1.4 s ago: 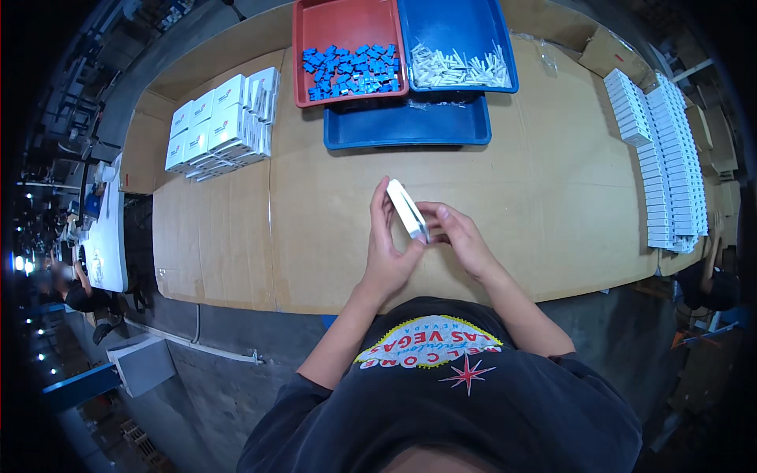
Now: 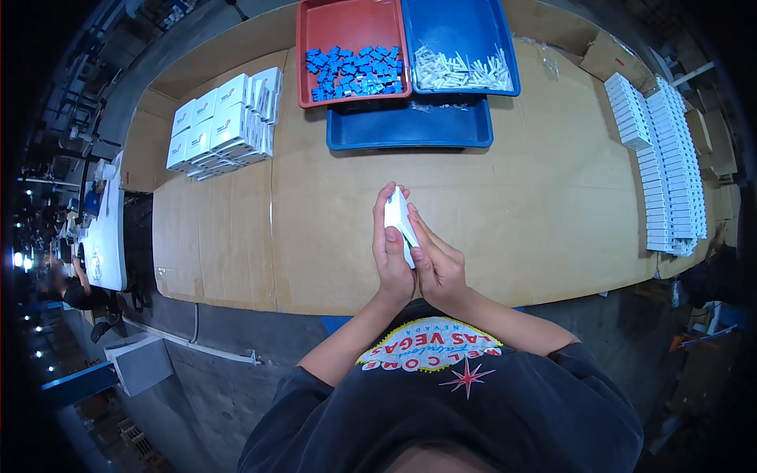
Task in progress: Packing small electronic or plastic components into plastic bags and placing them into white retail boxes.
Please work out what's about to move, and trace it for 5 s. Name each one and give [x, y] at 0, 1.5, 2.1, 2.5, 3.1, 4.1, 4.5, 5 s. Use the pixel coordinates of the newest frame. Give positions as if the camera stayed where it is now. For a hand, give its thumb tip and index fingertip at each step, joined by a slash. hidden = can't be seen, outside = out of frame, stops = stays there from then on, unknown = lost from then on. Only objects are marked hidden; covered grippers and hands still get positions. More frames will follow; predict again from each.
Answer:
white square base with patterned interior: [395, 221] [404, 225] [406, 232] [390, 213] [412, 237] [393, 208] stops
white square cover with logo: [405, 220] [413, 222] [418, 234] [401, 216] [423, 237] [408, 211] stops
left hand: [382, 231]/[392, 187] [419, 235]/[400, 189] [400, 243]/[404, 201] [379, 217]/[387, 184] [390, 210]/[426, 209] [399, 209]/[401, 194] stops
right hand: [413, 248]/[412, 215] [413, 227]/[407, 205] [419, 234]/[404, 214] [410, 240]/[417, 196] [412, 269]/[414, 213] [423, 237]/[416, 206] stops

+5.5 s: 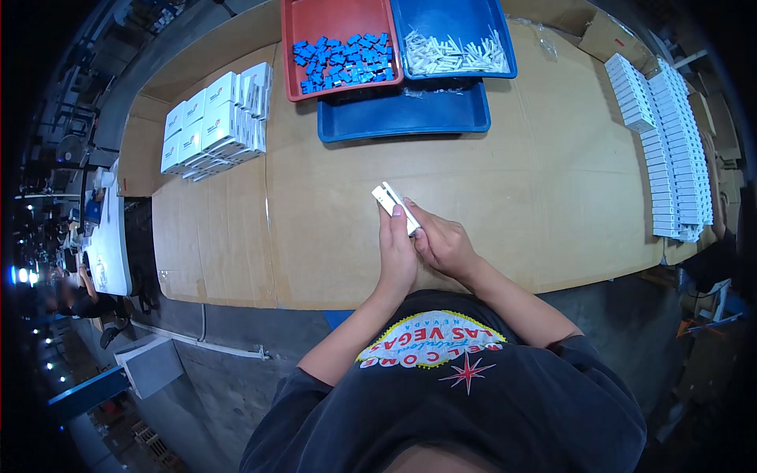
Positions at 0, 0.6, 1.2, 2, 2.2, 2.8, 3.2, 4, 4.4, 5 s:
white square base with patterned interior: [389, 205] [375, 199] [395, 209] [387, 210] [385, 210] [391, 220] [394, 218] [394, 221] [394, 225] [387, 214]
white square cover with logo: [402, 208] [388, 197] [406, 202] [399, 203] [397, 203] [405, 222] [406, 220] [402, 218] [407, 228] [397, 212]
left hand: [396, 208]/[398, 191] [376, 202]/[385, 186] [392, 204]/[378, 168] [374, 208]/[384, 174] [374, 209]/[381, 175] [381, 236]/[388, 182] [397, 238]/[384, 182] [393, 233]/[391, 187] [386, 243]/[393, 195] [359, 203]/[384, 179]
right hand: [416, 229]/[412, 203] [407, 222]/[397, 195] [408, 216]/[405, 188] [404, 229]/[404, 195] [406, 230]/[403, 195] [426, 201]/[393, 204] [422, 199]/[393, 206] [403, 223]/[394, 200] [412, 225]/[393, 211] [403, 245]/[407, 189]

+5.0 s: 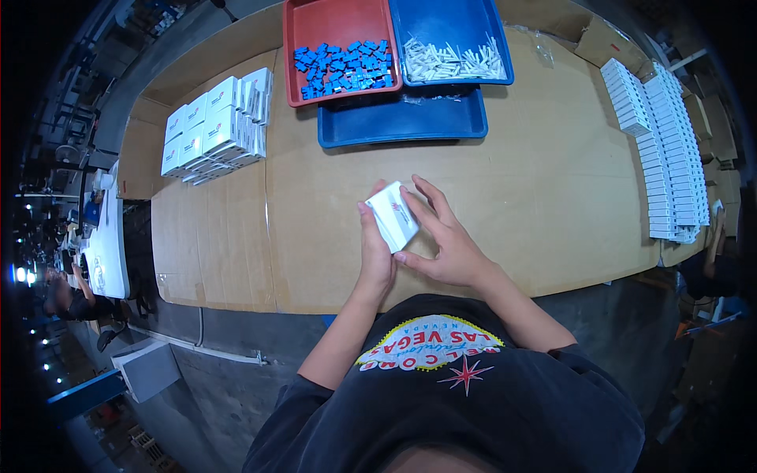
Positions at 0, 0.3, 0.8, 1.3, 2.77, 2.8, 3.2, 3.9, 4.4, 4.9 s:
white square base with patterned interior: [386, 219] [406, 233] [408, 234] [397, 218] [388, 223] [392, 226] [402, 236] [393, 212] [387, 226] [385, 199]
white square cover with logo: [396, 216] [415, 233] [420, 233] [406, 214] [397, 219] [402, 222] [414, 236] [455, 183] [454, 232] [435, 198]
left hand: [359, 208]/[383, 184] [388, 205]/[421, 202] [391, 211]/[421, 205] [413, 239]/[382, 183] [354, 206]/[388, 191] [362, 205]/[398, 195] [381, 207]/[421, 209] [368, 205]/[389, 189] [390, 262]/[392, 235] [404, 234]/[394, 211]
right hand: [402, 249]/[405, 194] [404, 261]/[403, 199] [410, 264]/[409, 205] [412, 214]/[401, 198] [401, 252]/[397, 195] [402, 256]/[398, 196] [403, 268]/[401, 208] [444, 192]/[458, 165] [446, 267]/[451, 245] [393, 163]/[394, 147]

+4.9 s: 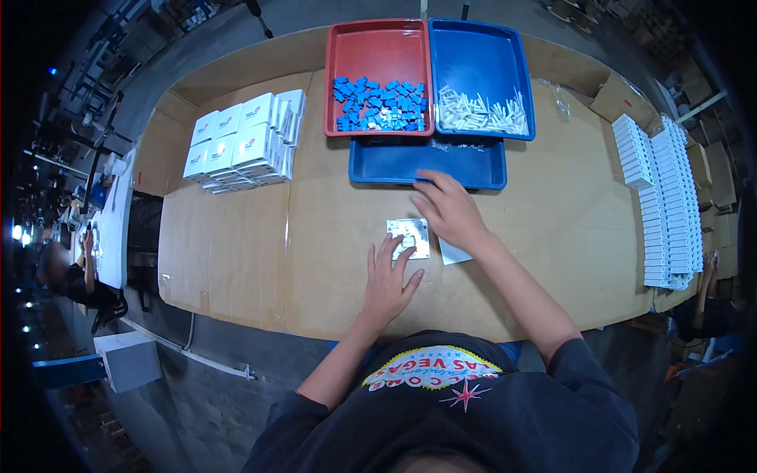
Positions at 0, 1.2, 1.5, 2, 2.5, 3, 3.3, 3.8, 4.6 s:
left hand: [420, 272]/[412, 250] [415, 232]/[420, 234] [414, 232]/[418, 232] [389, 222]/[398, 226] [404, 230]/[406, 230] [429, 248]/[421, 241] [430, 250]/[424, 243] [427, 245]/[425, 246] [416, 233]/[405, 218]
right hand: [419, 205]/[420, 190] [437, 240]/[434, 210] [442, 232]/[440, 211] [441, 232]/[437, 233] [437, 235]/[433, 235] [436, 236]/[435, 237] [434, 237]/[434, 239] [442, 233]/[442, 228] [435, 243]/[429, 239]

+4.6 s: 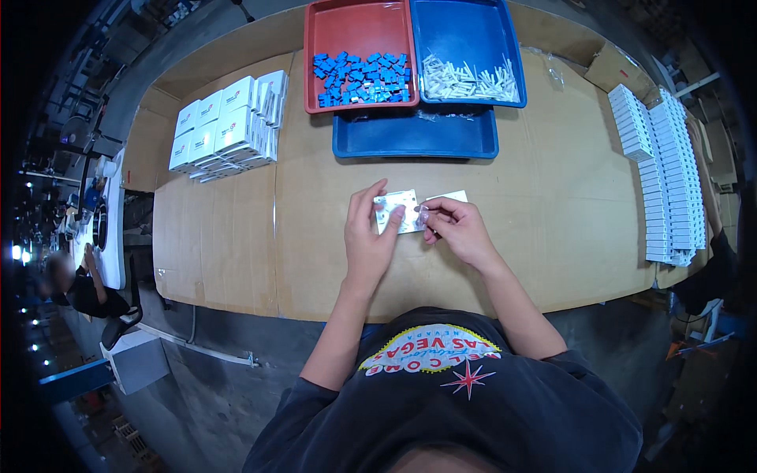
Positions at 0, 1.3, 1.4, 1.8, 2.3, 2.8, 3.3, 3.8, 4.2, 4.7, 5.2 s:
small clear plastic bag: [422, 216] [421, 225] [421, 226] [408, 241] [435, 348] [500, 448] [413, 289] [421, 241] [419, 246] [418, 250] [412, 251]
small metal screw: hidden hidden hidden hidden hidden hidden [502, 65] [434, 218] [422, 233] [413, 257] [409, 257]
left hand: [401, 207]/[390, 192] [416, 222]/[431, 224] [414, 222]/[431, 226] [404, 227]/[423, 230] [421, 348]/[458, 355] outside/[499, 470] [398, 271]/[439, 280] [405, 223]/[434, 226] [404, 224]/[434, 231] [407, 227]/[431, 233] [402, 225]/[428, 228]
right hand: [424, 216]/[417, 213] [428, 213]/[414, 224] [427, 214]/[414, 229] [462, 141]/[456, 142] [478, 87]/[479, 87] [474, 82]/[478, 81] [507, 63]/[503, 64] [441, 210]/[438, 204] [433, 231]/[430, 226] [425, 231]/[419, 237] [413, 228]/[406, 239]

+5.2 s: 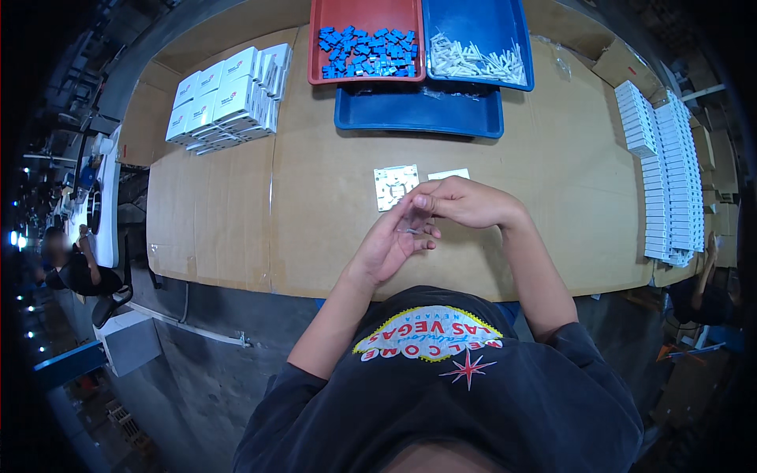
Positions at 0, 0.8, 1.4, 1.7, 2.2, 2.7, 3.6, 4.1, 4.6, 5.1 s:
white plastic wall anchor: hidden hidden [485, 67] [503, 61] [441, 198] [429, 223] [423, 220] [422, 234] [423, 234] [417, 241]
left hand: [404, 198]/[430, 204] [400, 198]/[432, 203] [402, 214]/[431, 218] [401, 213]/[432, 219] [406, 210]/[434, 216] [416, 213]/[438, 223] [410, 209]/[435, 215] [415, 211]/[436, 215] [417, 208]/[439, 215] [416, 219]/[441, 225]
right hand: [415, 201]/[407, 213] [433, 164]/[424, 180] [486, 70]/[488, 64] [495, 63]/[494, 55] [446, 197]/[446, 192] [440, 223]/[435, 219] [427, 208]/[416, 218] [420, 210]/[419, 219] [423, 212]/[428, 221] [493, 78]/[490, 76]

